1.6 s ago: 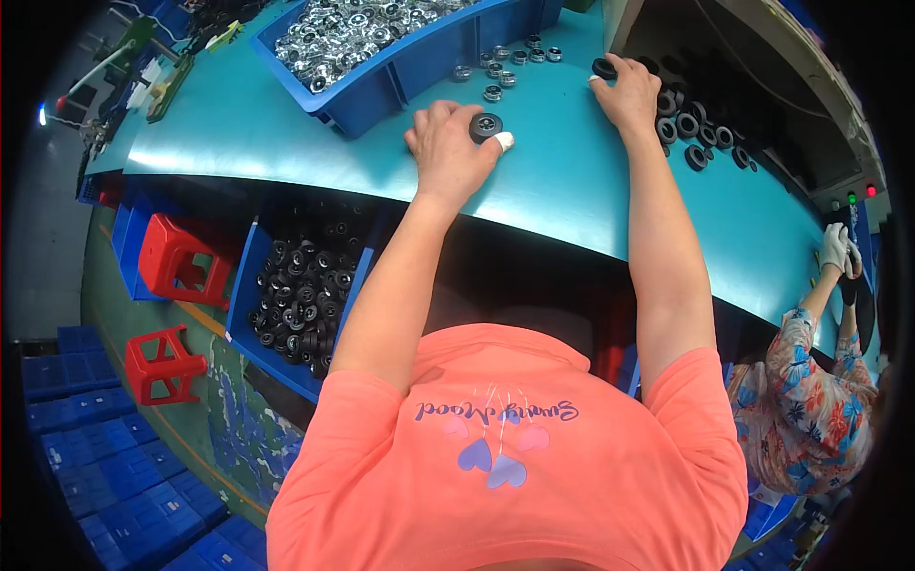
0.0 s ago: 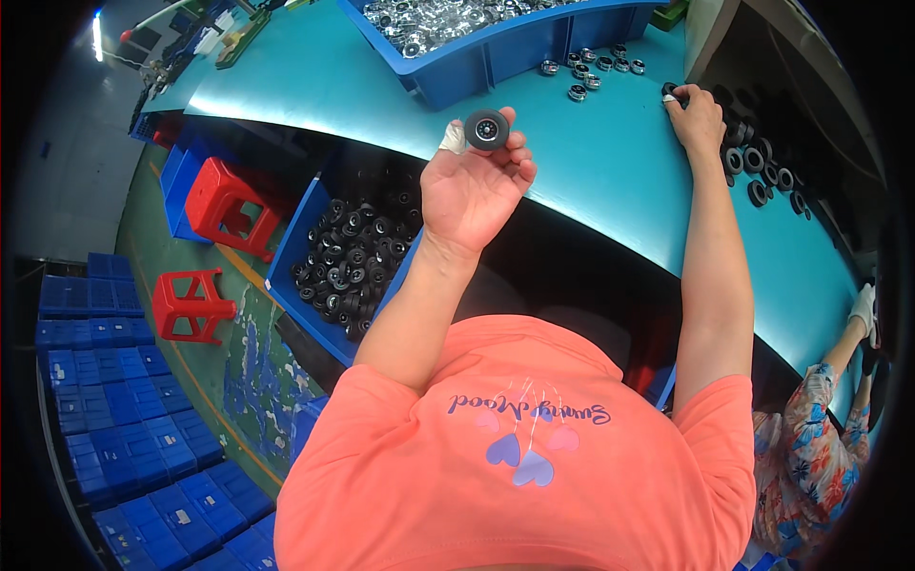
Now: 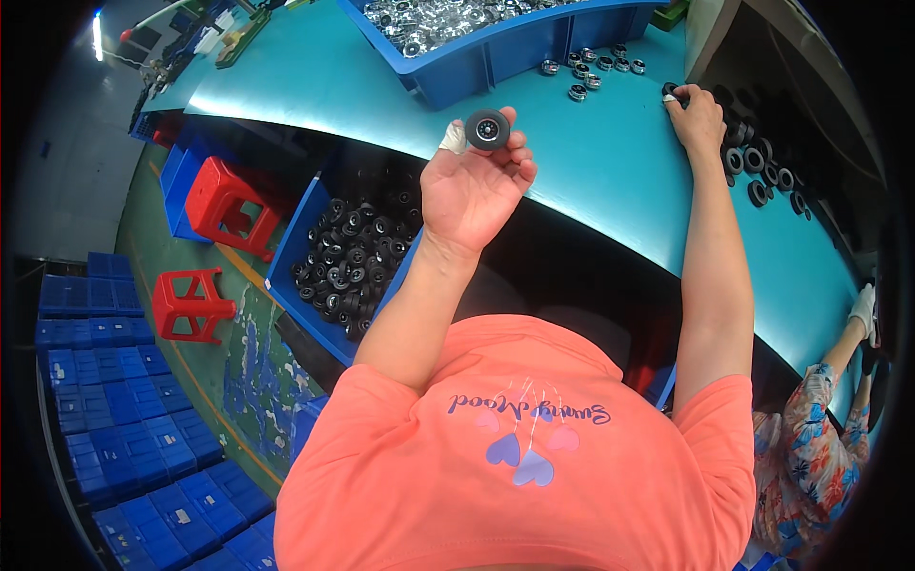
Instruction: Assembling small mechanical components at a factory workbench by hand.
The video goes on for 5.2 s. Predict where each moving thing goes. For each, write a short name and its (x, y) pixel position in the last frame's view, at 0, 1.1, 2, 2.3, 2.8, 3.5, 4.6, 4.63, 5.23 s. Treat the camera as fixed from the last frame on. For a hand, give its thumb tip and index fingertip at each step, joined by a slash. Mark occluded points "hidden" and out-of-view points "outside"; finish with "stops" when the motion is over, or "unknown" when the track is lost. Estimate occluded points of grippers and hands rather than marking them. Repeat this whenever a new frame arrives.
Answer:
black wheel with chrome hub: (486, 130) (506, 125) (502, 134) stops
black rubber tire: (673, 93) (670, 94) (666, 94) (665, 93) (668, 95) (579, 86) (579, 103) stops
chrome wheel hub: (580, 71) (580, 71) (580, 71) (580, 71) (580, 71) hidden (616, 86) (616, 86) (607, 99)
left hand: (451, 126)/(506, 116) (501, 137)/(507, 113) (499, 153)/(507, 132) (500, 162)/(509, 133) (507, 161)/(514, 136) (550, 69)/(584, 67) (597, 124)/(581, 84) stops
right hand: (671, 102)/(681, 95) (665, 102)/(676, 97) (663, 100)/(674, 96) (660, 100)/(671, 95) (662, 101)/(672, 97) (590, 100)/(597, 62) (610, 92)/(611, 79) (610, 94)/(610, 81) (606, 108)/(596, 91)

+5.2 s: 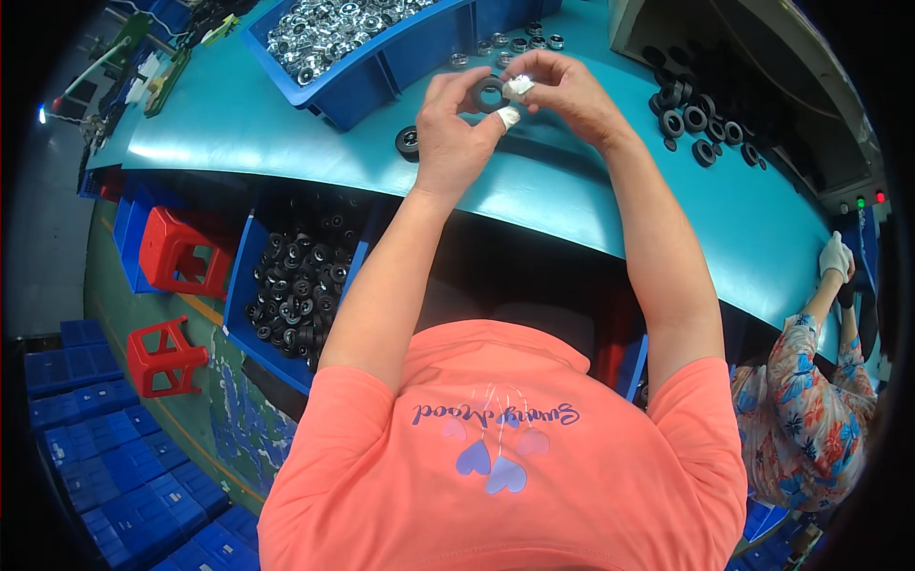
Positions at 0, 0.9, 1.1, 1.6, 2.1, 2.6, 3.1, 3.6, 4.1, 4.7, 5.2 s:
black rubber tire: (490, 94) (479, 91) (485, 92) (485, 91) (506, 106) (496, 102) (494, 102) (497, 106) (494, 99) (504, 109) (492, 104)
chrome wheel hub: (519, 84) (512, 73) (505, 79) (493, 91) (509, 106) (498, 105) (496, 105) (498, 106) (494, 99) (504, 108) (494, 104)
left hand: (511, 114)/(490, 71) (499, 113)/(477, 72) (503, 114)/(484, 73) (505, 108)/(483, 68) (518, 110)/(510, 84) (497, 103)/(502, 91) (500, 100)/(506, 87) (494, 97)/(504, 86) (516, 118)/(504, 76) (519, 125)/(510, 82) (520, 124)/(507, 83)
right hand: (519, 94)/(508, 77) (523, 90)/(510, 56) (513, 96)/(501, 64) (505, 107)/(493, 82) (530, 109)/(515, 73) (521, 113)/(508, 92) (520, 108)/(510, 95) (522, 103)/(509, 91) (519, 103)/(505, 92) (509, 109)/(511, 98) (513, 101)/(502, 96)

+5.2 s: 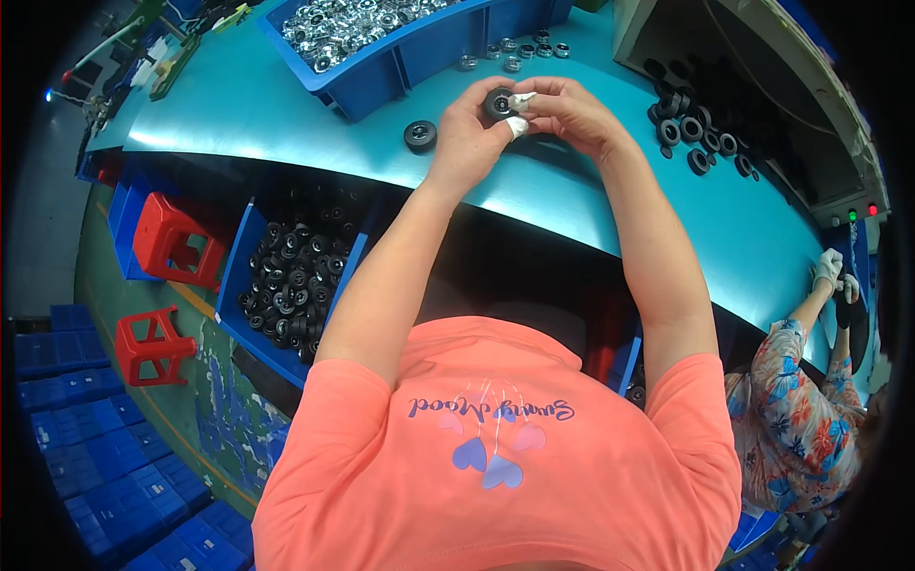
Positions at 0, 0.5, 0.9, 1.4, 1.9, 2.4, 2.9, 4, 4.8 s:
black rubber tire: (500, 104) (505, 105) (496, 103) (506, 109) (502, 107) (486, 93) (488, 94) (422, 114) (418, 130)
chrome wheel hub: (502, 104) (506, 104) (496, 103) (508, 109) (502, 106) (485, 92) (488, 95) (423, 111) (418, 130)
left hand: (526, 124)/(516, 86) (532, 125)/(523, 92) (518, 125)/(511, 87) (526, 127)/(523, 89) (533, 119)/(520, 89) (447, 72)/(509, 108) (483, 85)/(501, 86) (443, 126)/(418, 101) (440, 145)/(412, 118)
right hand: (520, 103)/(509, 98) (517, 106)/(512, 102) (524, 102)/(505, 96) (511, 110)/(506, 104) (525, 77)/(512, 87) (508, 111)/(492, 77) (518, 105)/(504, 78) (534, 73)/(522, 73) (530, 82)/(532, 80)

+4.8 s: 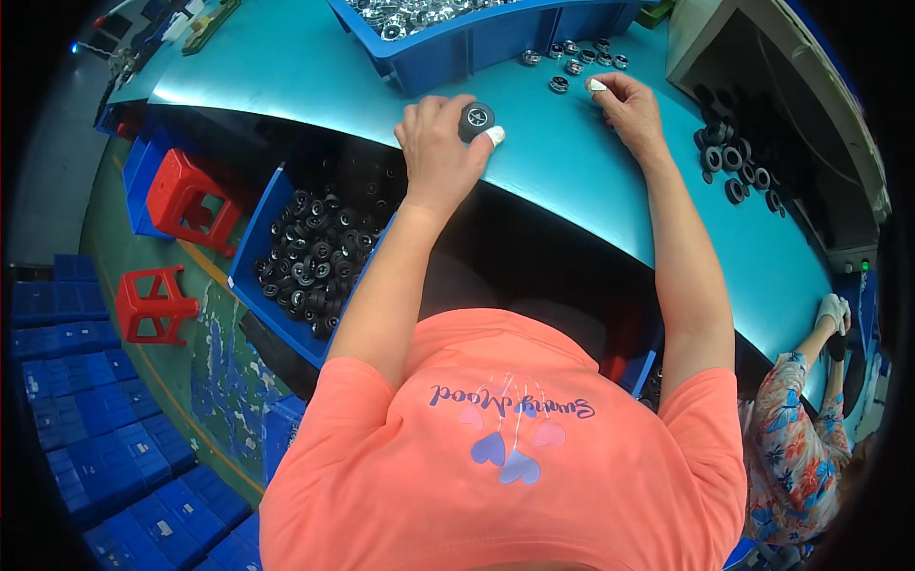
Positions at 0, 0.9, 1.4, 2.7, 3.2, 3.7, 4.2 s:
black rubber tire: hidden hidden (690, 128) (570, 82) (551, 94) (519, 78) (528, 85)
left hand: (499, 136)/(473, 103) (301, 188)/(320, 183) (481, 181)/(488, 164) (548, 101)/(551, 81) (568, 103)/(555, 83) (516, 76)/(540, 83) (506, 79)/(538, 74)
right hand: (589, 87)/(590, 86) (609, 85)/(607, 80) (690, 131)/(690, 111) (579, 77)/(571, 53) (591, 98)/(587, 77) (571, 106)/(562, 78) (559, 112)/(557, 78)

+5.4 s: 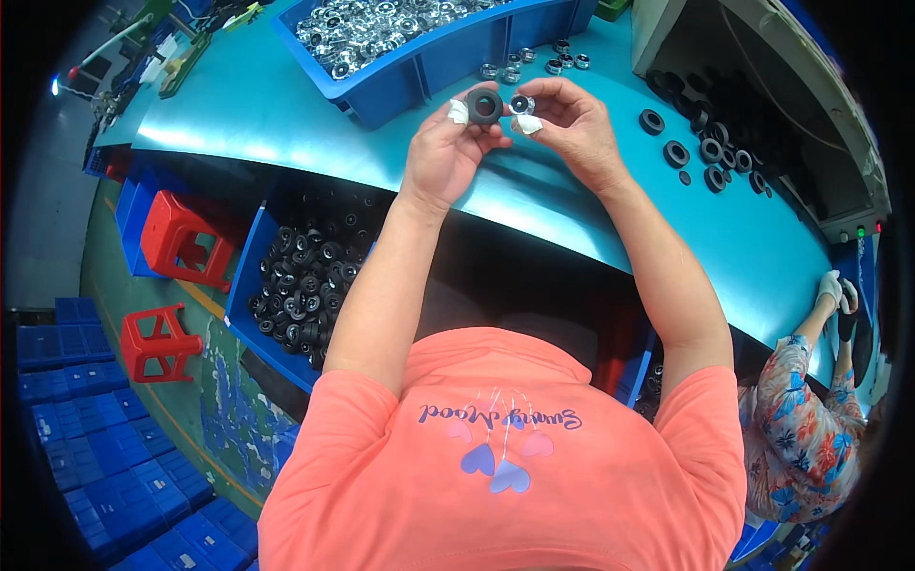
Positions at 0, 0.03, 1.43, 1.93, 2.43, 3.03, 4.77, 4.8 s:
black rubber tire: (483, 106) (483, 106) (494, 112) (487, 105) (491, 113) (480, 117) (503, 119) (502, 120)
chrome wheel hub: (520, 104) (521, 104) (523, 112) (520, 106) (507, 111) (479, 118) (507, 119) (506, 120)
left hand: (462, 104)/(490, 88) (463, 105)/(490, 88) (510, 125)/(487, 95) (476, 112)/(490, 91) (477, 115)/(499, 94) (483, 115)/(494, 101) (517, 145)/(515, 100) (517, 146)/(515, 100)
right hand: (520, 124)/(520, 90) (520, 125)/(521, 90) (516, 131)/(519, 102) (519, 123)/(518, 93) (514, 129)/(513, 101) (515, 133)/(509, 91) (520, 123)/(505, 110) (520, 124)/(505, 111)

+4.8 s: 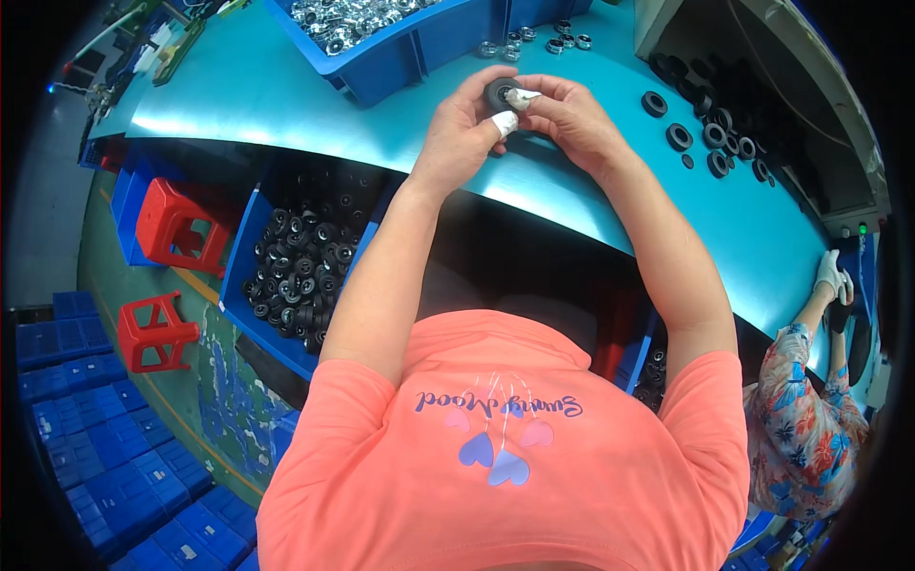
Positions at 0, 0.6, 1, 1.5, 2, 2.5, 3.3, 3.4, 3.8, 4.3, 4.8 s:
black rubber tire: (653, 104) (653, 104) (653, 104) (653, 104) (653, 104) (661, 107) (484, 92) (481, 91) (479, 91) (499, 107) (497, 100)
chrome wheel hub: (583, 41) (583, 41) (583, 41) (583, 41) (583, 41) (583, 41) (583, 41) (581, 43) (574, 50) (529, 90) (520, 89)
left hand: (516, 122)/(515, 76) (518, 125)/(526, 83) (508, 110)/(506, 68) (531, 122)/(507, 87) (521, 130)/(507, 92) (267, 239)/(251, 218) (457, 75)/(495, 69) (452, 75)/(491, 69) (454, 76)/(491, 69) (524, 128)/(504, 87) (518, 117)/(502, 82)
right hand: (520, 101)/(504, 87) (525, 105)/(503, 78) (531, 94)/(513, 70) (518, 120)/(502, 114) (525, 102)/(512, 104) (662, 118)/(674, 100) (569, 49)/(574, 28) (567, 55)/(566, 31) (573, 53)/(567, 36) (529, 88)/(509, 80) (531, 97)/(508, 74)

